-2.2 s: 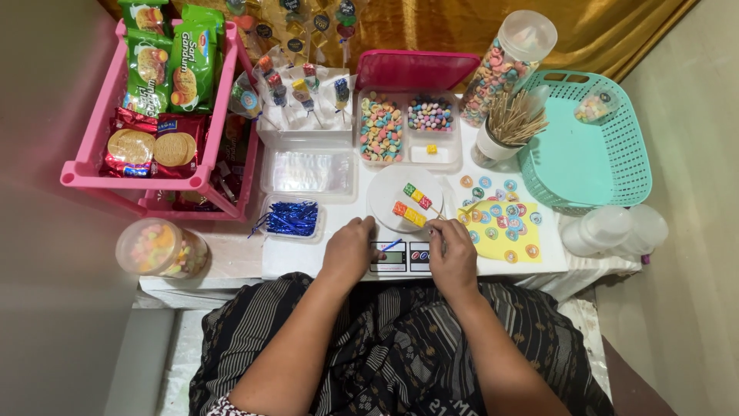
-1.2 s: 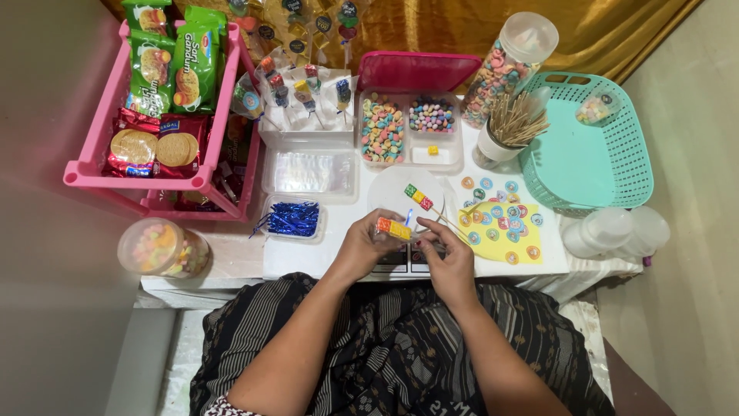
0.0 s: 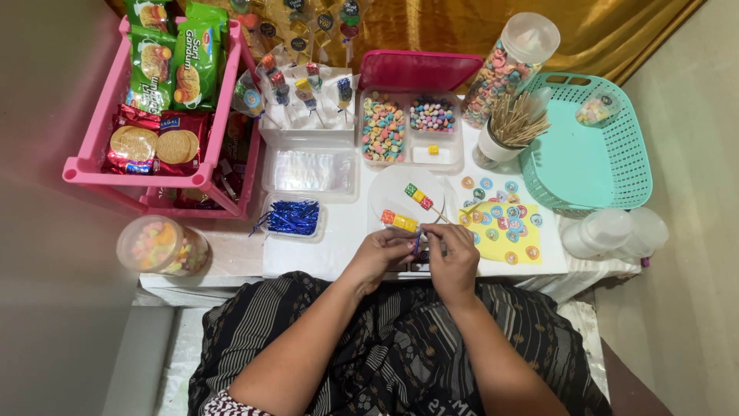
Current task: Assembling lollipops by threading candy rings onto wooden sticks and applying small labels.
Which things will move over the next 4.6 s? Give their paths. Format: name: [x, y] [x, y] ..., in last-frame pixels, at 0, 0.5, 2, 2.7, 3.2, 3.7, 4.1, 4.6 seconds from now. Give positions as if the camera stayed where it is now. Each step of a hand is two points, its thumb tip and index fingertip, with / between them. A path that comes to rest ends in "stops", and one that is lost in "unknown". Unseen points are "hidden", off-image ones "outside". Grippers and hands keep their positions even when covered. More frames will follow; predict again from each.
blue metallic twist tie: [417, 242] [414, 235] [423, 231] [423, 233] [434, 235] [427, 237] [427, 238] [421, 240]
left hand: [414, 246]/[411, 235] [421, 239]/[408, 236] [414, 239]/[397, 191] [422, 243]/[423, 247] [422, 245]/[428, 244] [434, 247]/[424, 248] [428, 250]/[424, 245] [415, 248]/[413, 252]
right hand: [430, 231]/[422, 228] [422, 236]/[415, 233] [431, 231]/[423, 232] [430, 231]/[424, 231] [443, 229]/[437, 228] [432, 230]/[427, 229] [435, 230]/[429, 229] [428, 237]/[422, 233]

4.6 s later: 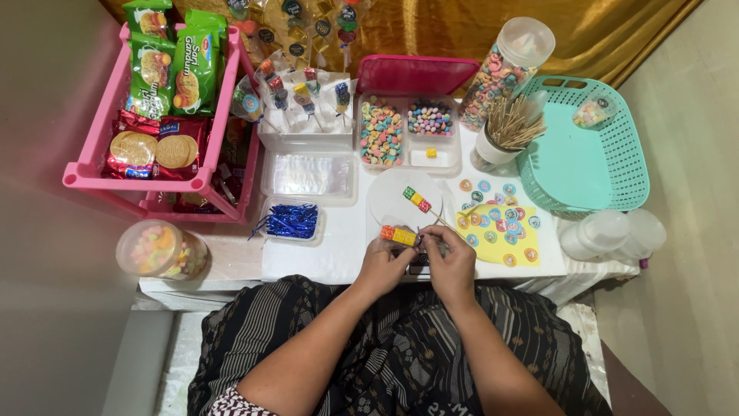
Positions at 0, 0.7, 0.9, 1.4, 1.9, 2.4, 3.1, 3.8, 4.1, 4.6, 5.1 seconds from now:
wrapped orange and yellow candy skewer: [402, 236] [404, 229] [405, 226] [415, 219] [418, 215] [411, 218] [419, 215] [417, 215] [413, 217] [399, 230] [403, 221]
left hand: [414, 248]/[411, 253] [410, 247]/[403, 238] [411, 245]/[409, 239] [418, 247]/[421, 242] [418, 244]/[421, 237] [412, 240]/[412, 237] [417, 243]/[418, 237] [415, 236]/[413, 236] [413, 237]/[411, 238] [405, 242]/[409, 242] [411, 233]/[404, 224]

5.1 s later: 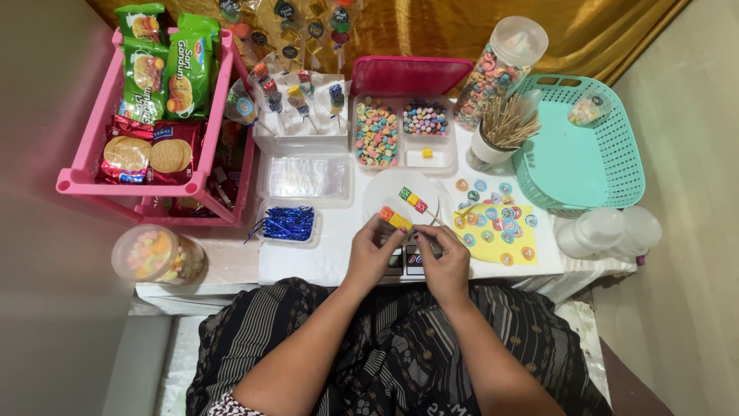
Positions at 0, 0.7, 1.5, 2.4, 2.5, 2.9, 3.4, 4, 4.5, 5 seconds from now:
wrapped orange and yellow candy skewer: [398, 221] [392, 218] [394, 220] [416, 241] [415, 240] [414, 242] [413, 244] [412, 244] [411, 241] [326, 174]
blue metallic twist tie: [411, 233] [406, 232] [400, 237] [411, 268] [411, 268] [413, 265] [414, 267] [411, 269] [411, 265] hidden
left hand: [406, 233]/[400, 224] [402, 228]/[394, 219] [396, 231]/[386, 211] [417, 248]/[413, 226] [413, 244]/[413, 226] [411, 241]/[410, 224] [409, 242]/[410, 230] [404, 239]/[410, 231] [412, 248]/[408, 230] [330, 182]/[320, 170]
right hand: [417, 236]/[414, 229] [414, 239]/[408, 228] [472, 244]/[471, 239] [420, 238]/[428, 240] [419, 238]/[426, 236] [418, 239]/[420, 234] [416, 240]/[420, 236] [418, 238]/[420, 235] [419, 234]/[418, 231] [423, 235]/[415, 230]

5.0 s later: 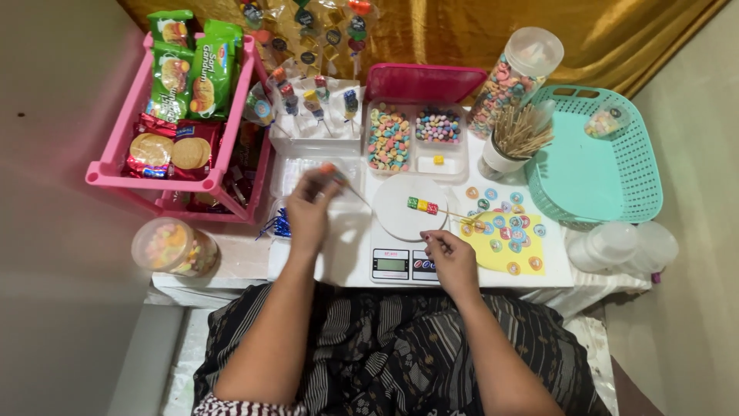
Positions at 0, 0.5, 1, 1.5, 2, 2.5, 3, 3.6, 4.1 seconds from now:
wrapped orange and yellow candy skewer: [337, 177] [281, 103] [291, 104] [291, 108] stops
left hand: [341, 185]/[332, 173] [286, 118]/[283, 102] [295, 115]/[292, 104] [297, 119]/[282, 98] [286, 135]/[260, 113] [296, 201]/[296, 189] [337, 210]/[345, 204] [348, 204]/[346, 201] [314, 190]/[325, 181]

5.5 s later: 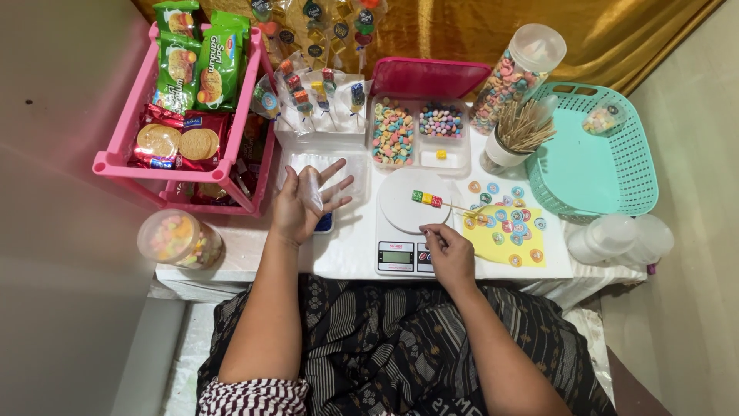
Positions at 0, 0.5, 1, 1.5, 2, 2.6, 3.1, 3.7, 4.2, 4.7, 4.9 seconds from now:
small clear plastic bag: [312, 192] [320, 201] [288, 177] [291, 173] [338, 185] [403, 223] [422, 227] [406, 218] [394, 213] [387, 207] [386, 204]
left hand: [285, 161]/[313, 182] [292, 166]/[318, 190] [292, 175]/[280, 180] [261, 166]/[259, 148] [321, 174]/[348, 172] [395, 231]/[401, 212] [418, 234]/[409, 211] [400, 219]/[396, 214] [382, 207]/[376, 209] [373, 202]/[366, 205] [371, 200]/[365, 203]
right hand: [430, 234]/[421, 231] [428, 236]/[420, 232] [428, 236]/[420, 232] [428, 237]/[419, 233] [428, 235]/[420, 232] [434, 231]/[433, 226] [441, 224]/[441, 229] [426, 232]/[425, 229] [467, 215]/[468, 203] [464, 225]/[460, 220] [465, 225]/[460, 220]

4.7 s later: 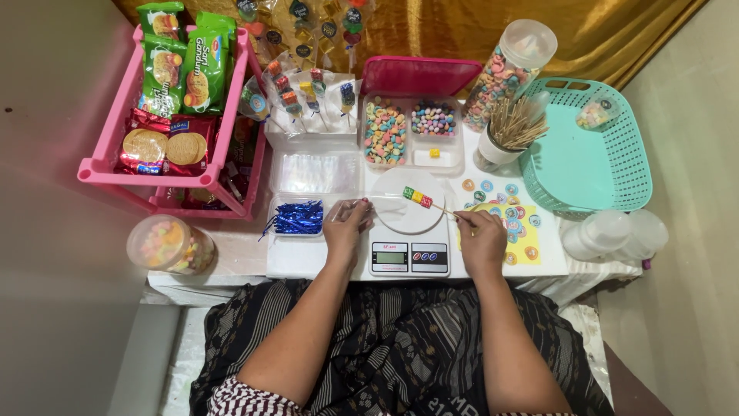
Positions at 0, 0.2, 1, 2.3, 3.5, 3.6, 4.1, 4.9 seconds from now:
green, yellow and red candy skewer: [418, 198] [417, 201] [410, 204] [396, 213] [385, 212] stops
left hand: [367, 201]/[361, 204] [365, 199]/[359, 202] [370, 200]/[366, 201] [390, 217]/[384, 201] [396, 219]/[390, 200] [397, 220]/[391, 200] [395, 221]/[385, 199] [385, 214]/[387, 196]
right hand: [461, 222]/[456, 217] [461, 222]/[456, 217] [455, 224]/[450, 218] [439, 233]/[433, 226] [429, 237]/[422, 228] stops

